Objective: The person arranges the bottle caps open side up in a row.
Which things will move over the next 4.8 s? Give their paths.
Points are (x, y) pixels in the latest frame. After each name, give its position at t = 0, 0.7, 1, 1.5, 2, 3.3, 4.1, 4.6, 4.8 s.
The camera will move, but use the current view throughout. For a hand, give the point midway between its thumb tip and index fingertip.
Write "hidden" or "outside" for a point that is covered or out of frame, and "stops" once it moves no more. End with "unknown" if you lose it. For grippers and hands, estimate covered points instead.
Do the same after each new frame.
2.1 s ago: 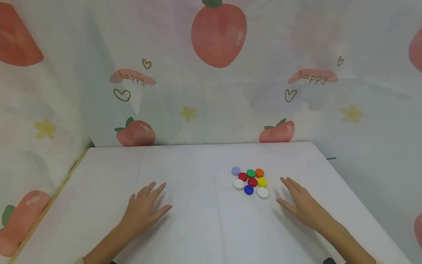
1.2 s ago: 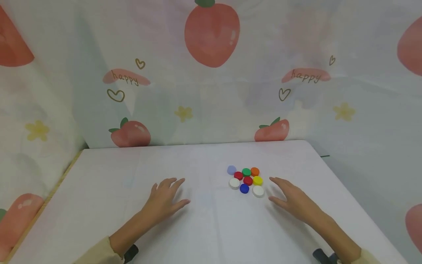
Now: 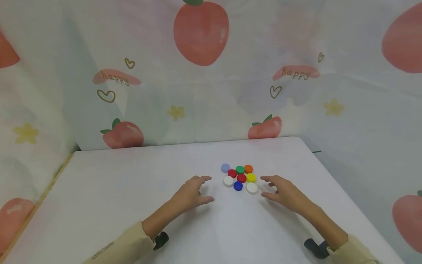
left hand: (221, 188) (235, 189) (241, 189) (250, 191) (257, 193) (256, 191) (257, 191) stops

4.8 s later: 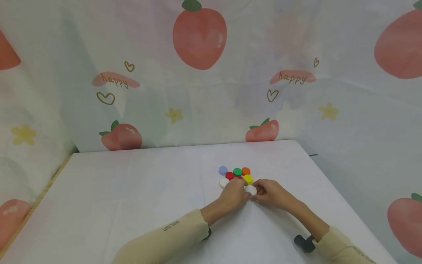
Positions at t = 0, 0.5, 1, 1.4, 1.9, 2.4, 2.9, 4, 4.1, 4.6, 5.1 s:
white bottle cap: (251, 191) (247, 191) (242, 189) (237, 189) (231, 187) (227, 184) (221, 182) (208, 181) (207, 182) (198, 183) (191, 189)
left hand: (256, 191) (253, 189) (249, 188) (244, 187) (238, 184) (234, 181) (230, 179) (217, 177) (215, 178) (205, 180) (197, 185)
right hand: (260, 193) (256, 194) (251, 191) (248, 187) (242, 184) (239, 183) (232, 180) (220, 182) (218, 182) (209, 180) (201, 187)

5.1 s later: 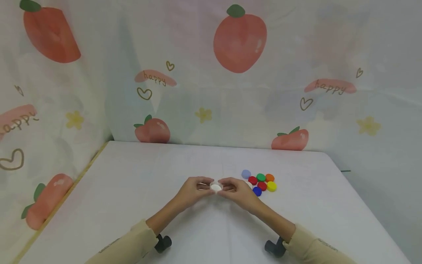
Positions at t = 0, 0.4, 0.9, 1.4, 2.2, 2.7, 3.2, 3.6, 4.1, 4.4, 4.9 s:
white bottle cap: (216, 188) (210, 191) (204, 193) (200, 194) (197, 196) (197, 197) (196, 198) (196, 198) hidden hidden hidden
left hand: (222, 185) (216, 189) (211, 193) (207, 194) (202, 196) (203, 196) (200, 192) (205, 187) (214, 185) (220, 181) (231, 177)
right hand: (226, 187) (220, 191) (215, 194) (210, 195) (206, 197) (206, 194) (212, 195) (221, 187) (231, 181) (238, 177) (250, 174)

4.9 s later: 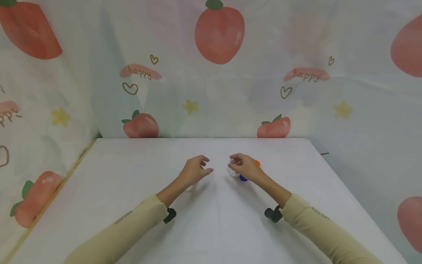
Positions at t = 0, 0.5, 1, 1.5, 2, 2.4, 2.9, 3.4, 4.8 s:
left hand: (218, 165) (225, 161) (228, 159) (228, 158) (229, 158) (231, 159) (235, 160) (236, 160) (231, 159)
right hand: (237, 161) (242, 159) (244, 157) (245, 158) (244, 158) (244, 158) (243, 160) (241, 161) (235, 160)

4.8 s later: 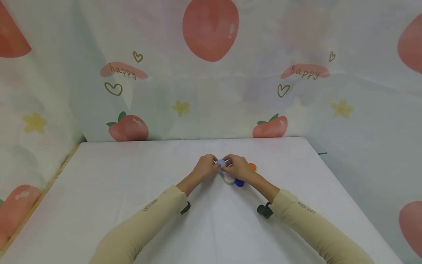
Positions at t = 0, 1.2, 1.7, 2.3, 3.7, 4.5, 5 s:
light blue bottle cap: (221, 164) (206, 170) (202, 172) (193, 179) (189, 193) stops
left hand: (226, 162) (213, 170) (209, 173) (202, 180) (198, 190) (202, 183) (212, 177)
right hand: (230, 164) (217, 168) (213, 171) (202, 180) (199, 193) (207, 186) (217, 182)

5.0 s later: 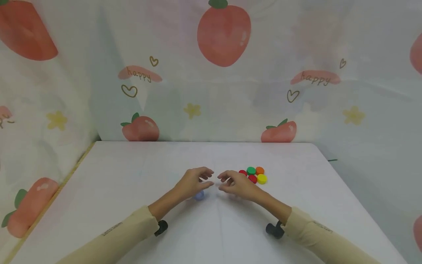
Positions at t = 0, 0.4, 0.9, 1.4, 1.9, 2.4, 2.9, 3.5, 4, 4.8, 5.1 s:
white bottle cap: (237, 181) (237, 181) (237, 181) (237, 180) (237, 181) (237, 181) (234, 178) (226, 174) (222, 174) (217, 174) (216, 180)
left hand: (221, 178) (228, 179) (239, 178) (242, 178) (243, 179) (243, 181) (240, 177) (231, 174) (229, 172) (224, 173) (223, 177)
right hand: (226, 183) (237, 178) (246, 178) (245, 180) (245, 181) (244, 183) (242, 180) (235, 174) (232, 172) (225, 173) (224, 179)

